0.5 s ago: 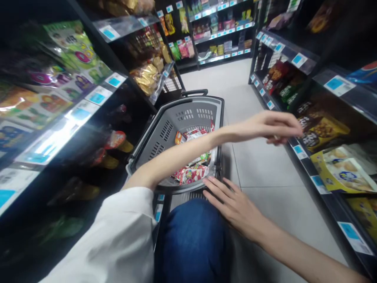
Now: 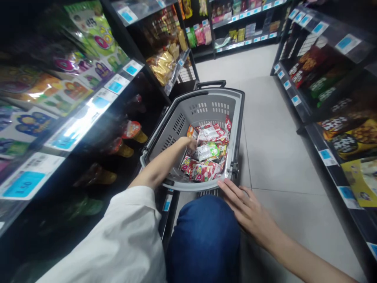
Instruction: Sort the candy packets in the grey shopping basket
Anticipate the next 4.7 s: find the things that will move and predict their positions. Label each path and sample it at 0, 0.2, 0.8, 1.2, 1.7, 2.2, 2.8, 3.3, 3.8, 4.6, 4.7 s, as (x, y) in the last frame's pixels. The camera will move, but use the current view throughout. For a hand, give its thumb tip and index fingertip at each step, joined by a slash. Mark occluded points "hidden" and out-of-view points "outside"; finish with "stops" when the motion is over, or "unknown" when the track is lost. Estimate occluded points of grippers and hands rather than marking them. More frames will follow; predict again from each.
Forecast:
red and white QQ candy packet: (208, 133) (208, 133) (208, 133) (208, 133) (208, 135) (213, 134) (190, 153) (220, 166) (247, 177) stops
left hand: (198, 151)/(198, 150) (192, 158)/(195, 158) (199, 173)/(199, 170) (204, 168)/(206, 166) (215, 149)/(215, 151) (223, 114)/(217, 120) (189, 95)/(200, 118) (223, 98)/(228, 128) (251, 143)/(250, 137) (244, 154)/(251, 142) (243, 157)/(251, 142)
right hand: (233, 207)/(221, 197) (232, 207)/(220, 198) (234, 213)/(224, 208) (236, 213)/(225, 210) (235, 213)/(225, 210) (233, 214)/(223, 208) (238, 213)/(228, 223) (233, 202)/(227, 198) (239, 189)/(236, 188) (240, 192)/(237, 189) (240, 193)/(237, 190)

